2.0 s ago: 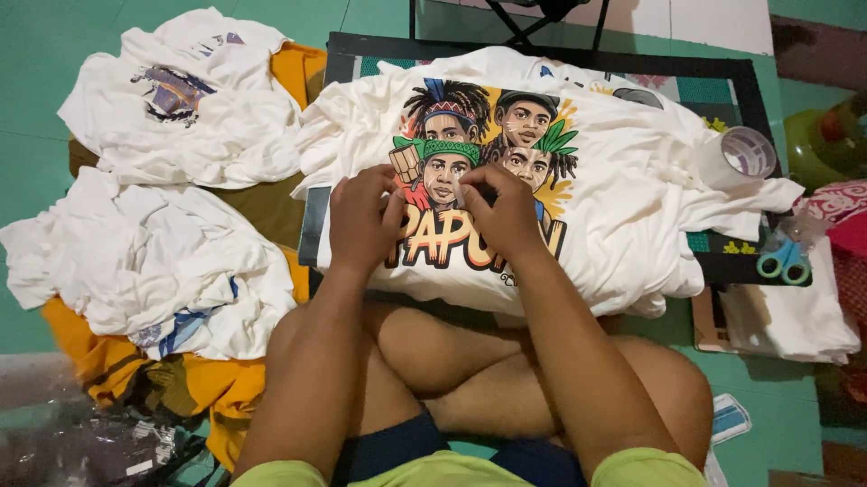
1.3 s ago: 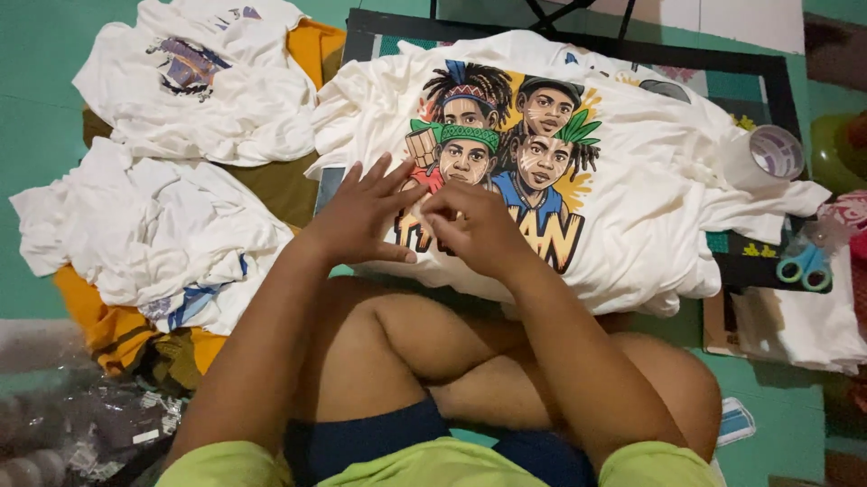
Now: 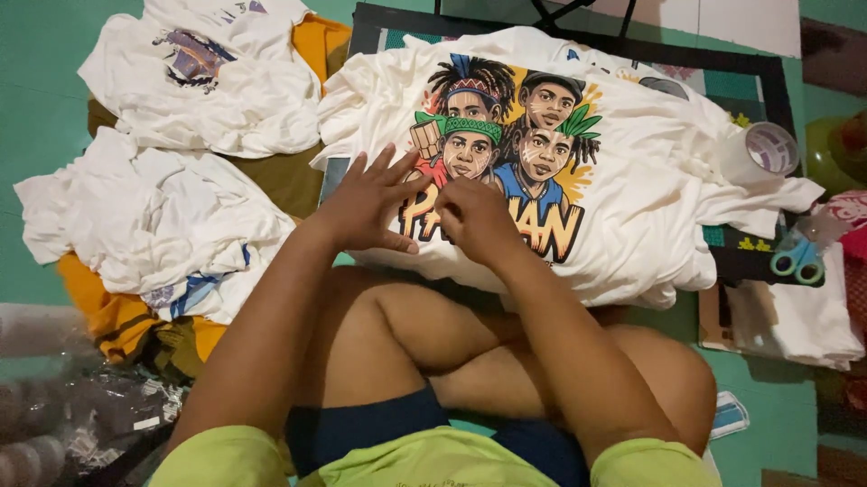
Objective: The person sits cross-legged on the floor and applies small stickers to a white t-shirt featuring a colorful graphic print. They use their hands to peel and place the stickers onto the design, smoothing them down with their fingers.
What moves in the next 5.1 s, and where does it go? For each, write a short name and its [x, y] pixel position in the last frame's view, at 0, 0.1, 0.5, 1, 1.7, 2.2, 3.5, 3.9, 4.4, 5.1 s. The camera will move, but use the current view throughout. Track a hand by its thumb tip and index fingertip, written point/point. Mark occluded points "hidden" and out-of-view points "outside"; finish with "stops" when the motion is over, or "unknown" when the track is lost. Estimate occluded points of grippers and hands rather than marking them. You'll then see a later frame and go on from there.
small piece of clear tape: [436, 207] [450, 201] [439, 200] [462, 187] [439, 184] [437, 190] [457, 185] [462, 184] [504, 165] [451, 215]
left hand: [425, 252]/[435, 177] [424, 253]/[435, 177] [424, 254]/[435, 177] [437, 241]/[443, 170] [437, 242]/[439, 165] [440, 242]/[438, 163] [439, 244]/[437, 166] [438, 243]/[437, 165] [435, 217]/[431, 163] [439, 242]/[445, 183]
right hand: [441, 212]/[437, 210] [453, 197]/[449, 193] [444, 207]/[437, 207] [470, 180]/[464, 170] [441, 199]/[437, 198] [442, 192]/[438, 191] [463, 180]/[459, 175] [470, 175]/[464, 171] [512, 163]/[512, 160] [453, 224]/[451, 219]

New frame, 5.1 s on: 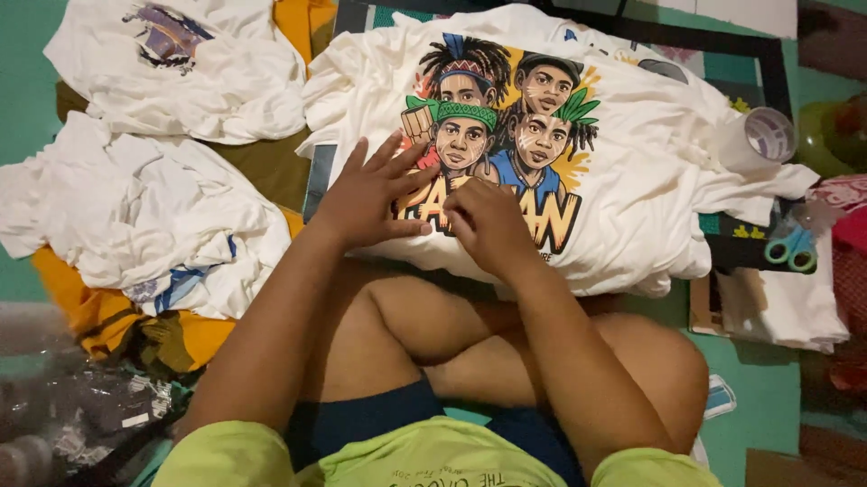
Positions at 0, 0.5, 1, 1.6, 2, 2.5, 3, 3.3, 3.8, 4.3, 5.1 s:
small piece of clear tape: [446, 206] [448, 215] [450, 207] [471, 185] [480, 167] [482, 155] [527, 146] [515, 148] [440, 165] [457, 170] [475, 157]
left hand: [433, 233]/[439, 172] [433, 234]/[438, 171] [434, 233]/[439, 172] [434, 234]/[437, 171] [433, 234]/[438, 169] [432, 235]/[436, 170] [434, 234]/[434, 168] [435, 202]/[434, 149] [453, 208]/[449, 133] stops
right hand: [448, 215]/[446, 210] [455, 214]/[448, 217] [450, 212]/[446, 209] [479, 178]/[473, 174] [488, 166]/[483, 162] [490, 152]/[484, 147] [537, 142]/[535, 133] [522, 145]/[521, 137] [445, 174]/[445, 175] [461, 177]/[459, 176] [482, 157]/[478, 153]

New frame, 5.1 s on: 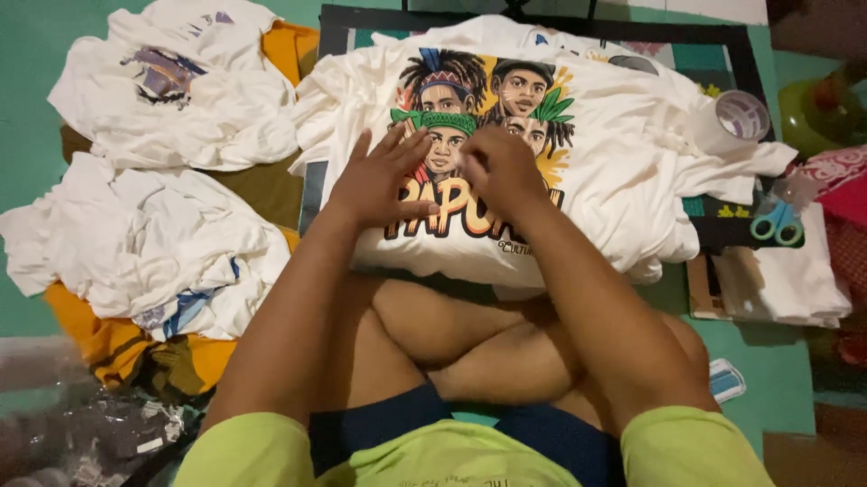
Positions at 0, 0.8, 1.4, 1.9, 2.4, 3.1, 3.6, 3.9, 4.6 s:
small piece of clear tape: [459, 160] [489, 160] [461, 160] [465, 156] [488, 148] [454, 201] [458, 194] [466, 189] [467, 172]
left hand: [441, 211]/[433, 141] [436, 200]/[429, 143] [472, 218]/[464, 152] [470, 218]/[461, 144] [470, 225]/[469, 156] [462, 240]/[463, 154] stops
right hand: [465, 159]/[461, 155] [499, 158]/[494, 151] [468, 164]/[464, 159] [470, 161]/[465, 161] [498, 144]/[492, 137] [460, 199]/[455, 204] [466, 195]/[460, 194] [471, 185]/[465, 183] [472, 173]/[465, 168]

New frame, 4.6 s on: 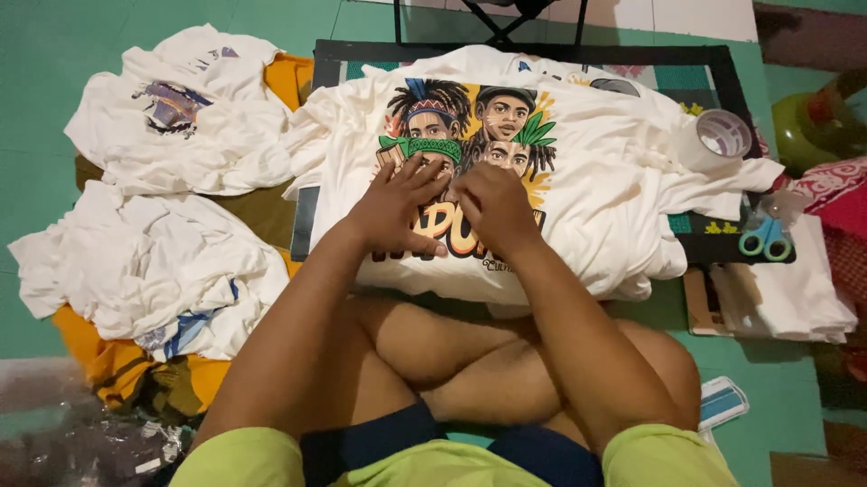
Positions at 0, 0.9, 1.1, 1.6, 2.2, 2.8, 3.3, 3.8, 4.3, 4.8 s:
small piece of clear tape: [454, 193] [463, 185] [472, 183] [481, 182] [485, 179] [441, 226] [444, 228] [450, 227] [454, 225] [451, 233]
right hand: [459, 194]/[452, 189] [470, 186]/[461, 182] [478, 178]/[473, 176] [485, 175]/[479, 175] [492, 176]/[489, 174] [449, 231]/[447, 227] [446, 231]/[450, 235] [456, 229]/[450, 232] [456, 226]/[460, 233] [454, 238]/[454, 246]

